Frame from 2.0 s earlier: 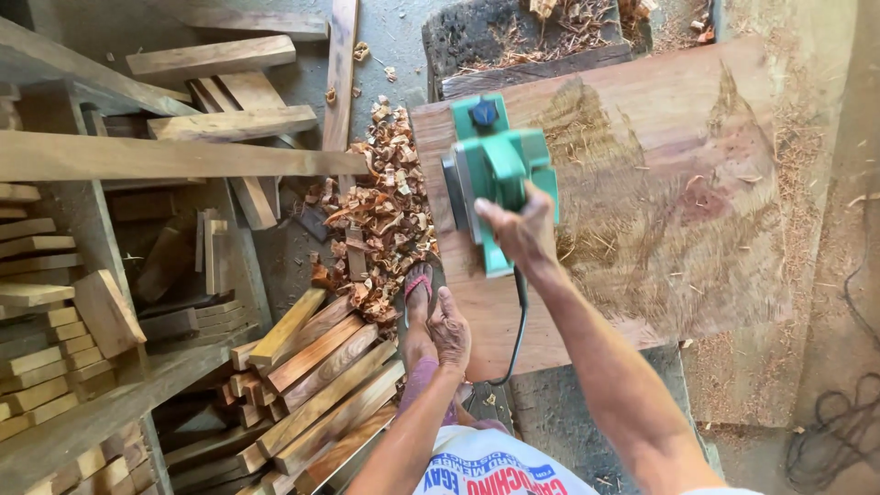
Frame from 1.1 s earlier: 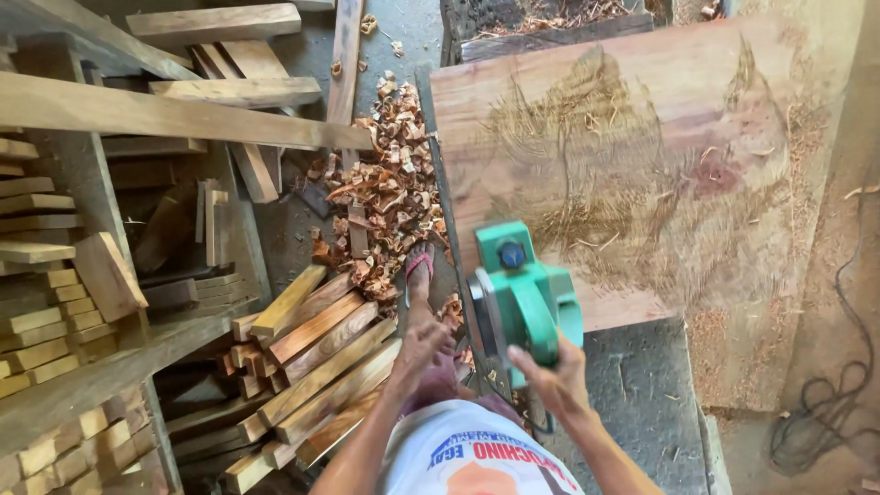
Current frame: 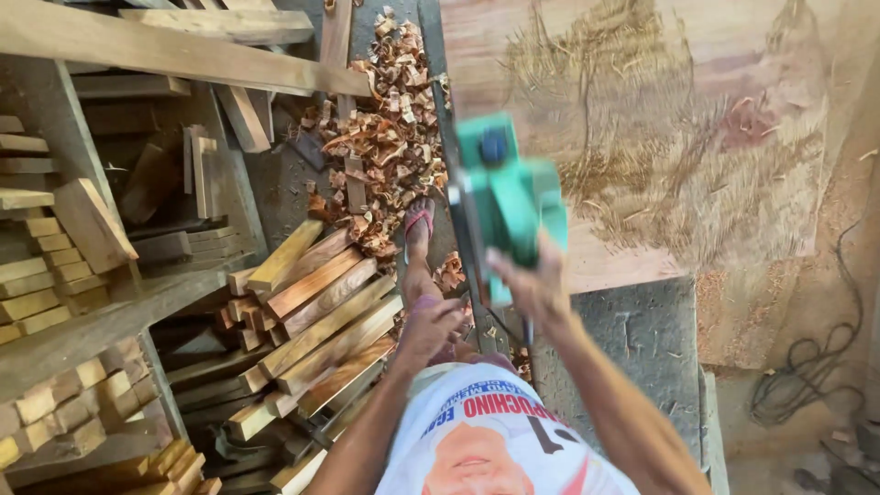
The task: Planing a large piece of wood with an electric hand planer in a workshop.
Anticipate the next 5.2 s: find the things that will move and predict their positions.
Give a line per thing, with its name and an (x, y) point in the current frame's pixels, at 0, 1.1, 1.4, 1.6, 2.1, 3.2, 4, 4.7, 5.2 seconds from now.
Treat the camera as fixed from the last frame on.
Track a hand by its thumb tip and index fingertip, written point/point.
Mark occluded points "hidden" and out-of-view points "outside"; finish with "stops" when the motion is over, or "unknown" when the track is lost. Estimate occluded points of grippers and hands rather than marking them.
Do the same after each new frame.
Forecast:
green electric hand planer: (506, 206) (453, 54) (488, 157) (528, 286) (501, 152) (479, 190) (518, 209) (527, 58) (512, 228)
left hand: (460, 315)/(466, 309) (399, 290)/(407, 288) (392, 296)/(398, 301) (383, 307)/(391, 312) (389, 315)/(395, 320) (393, 315)/(399, 316) (388, 307)/(394, 310) (389, 300)/(394, 301) (390, 321)/(395, 324)
right hand: (487, 252)/(503, 227) (430, 80)/(449, 81) (466, 194)/(479, 187) (511, 330)/(520, 301) (480, 184)/(491, 194) (456, 231)/(471, 225) (496, 255)/(508, 244) (498, 89)/(509, 88) (485, 276)/(500, 266)

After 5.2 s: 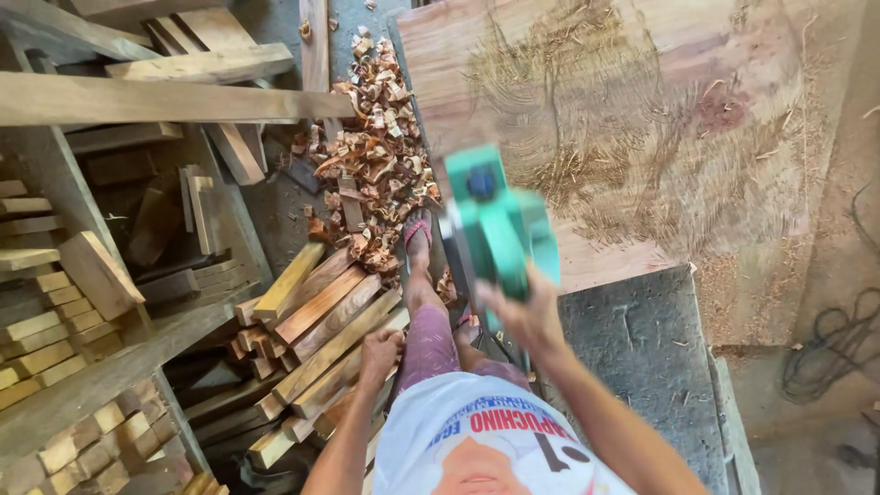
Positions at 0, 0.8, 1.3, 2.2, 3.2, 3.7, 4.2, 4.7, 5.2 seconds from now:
green electric hand planer: (499, 234) (405, 66) (429, 10) (585, 156) (570, 283) (565, 129) (548, 269) (523, 195) (521, 246)
large reddish wooden board: (605, 127) (605, 127) (605, 127) (571, 129) (561, 110) (561, 107) (573, 126) (561, 128) (573, 152)
left hand: (397, 334)/(403, 336) (370, 292)/(376, 290) (381, 233)/(395, 244) (442, 196)/(430, 213) (427, 166)/(418, 191) (427, 165)/(422, 198) (424, 166)/(420, 193) (419, 169)/(420, 196) (412, 160)/(421, 176)
right hand: (477, 285)/(492, 272) (387, 105)/(408, 107) (413, 64)/(434, 50) (563, 187)/(570, 188) (557, 330)/(564, 317) (541, 166)/(547, 156) (530, 315)/(538, 298) (501, 237)/(513, 222) (496, 291)/(507, 268)

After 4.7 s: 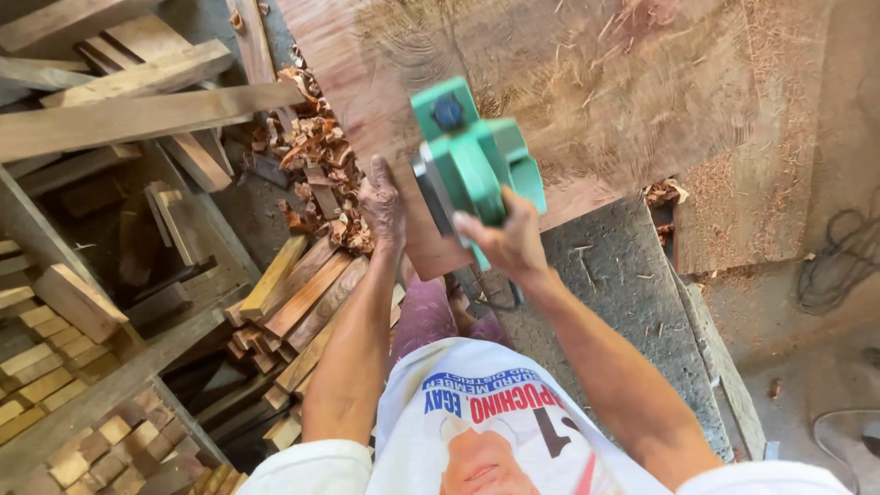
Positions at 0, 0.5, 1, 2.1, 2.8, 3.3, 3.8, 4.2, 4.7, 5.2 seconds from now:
green electric hand planer: (474, 168) (483, 222) (468, 228) (427, 239) (552, 239) (467, 303) (432, 278) (371, 155) (599, 284) (628, 314)
large reddish wooden board: (509, 85) (522, 118) (513, 100) (501, 99) (511, 96) (506, 102) (506, 102) (506, 102) (505, 81) (499, 49)
left hand: (378, 159)/(391, 186) (369, 151)/(388, 165) (363, 170)/(395, 174) (354, 294)/(378, 308) (424, 253)/(429, 249) (372, 305)/(383, 315) (342, 310)/(351, 319) (346, 264)/(355, 273) (422, 248)/(418, 237) (405, 239)/(407, 217)
right hand: (457, 217)/(470, 198) (464, 273)/(474, 247) (452, 273)/(464, 257) (412, 289)/(436, 281) (540, 286)/(553, 264) (462, 359)/(481, 347) (415, 333)/(438, 327) (352, 215)/(374, 201) (584, 322)/(598, 316) (615, 344)/(628, 343)

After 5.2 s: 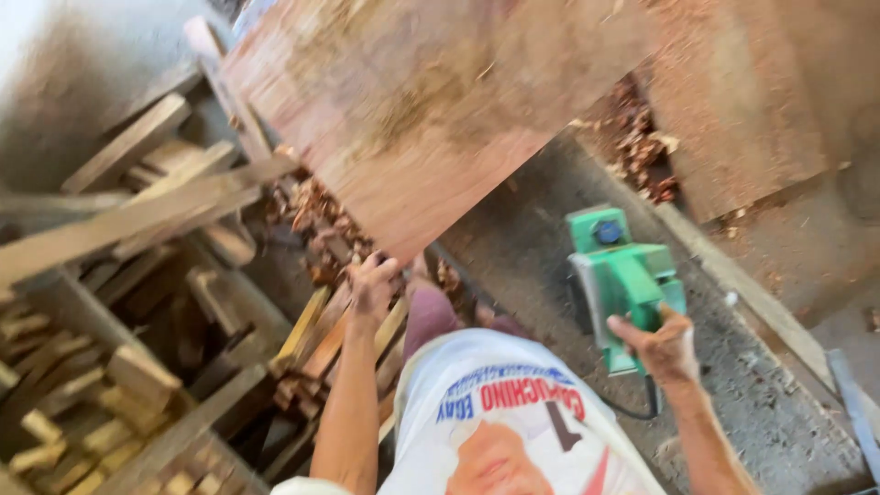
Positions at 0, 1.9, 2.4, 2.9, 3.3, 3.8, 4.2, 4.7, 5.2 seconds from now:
green electric hand planer: (623, 286) (649, 277) (642, 264) (632, 259) (637, 284) (695, 336) (691, 339) (686, 344) (670, 316)
large reddish wooden board: (433, 85) (431, 111) (431, 111) (431, 111) (429, 124) (494, 163) (503, 175) (478, 154) (456, 130)
right hand: (617, 318)/(632, 315) (651, 308)/(663, 306) (645, 297)/(656, 295) (636, 294)/(648, 292) (638, 312)/(648, 316) (703, 361)/(709, 367) unknown

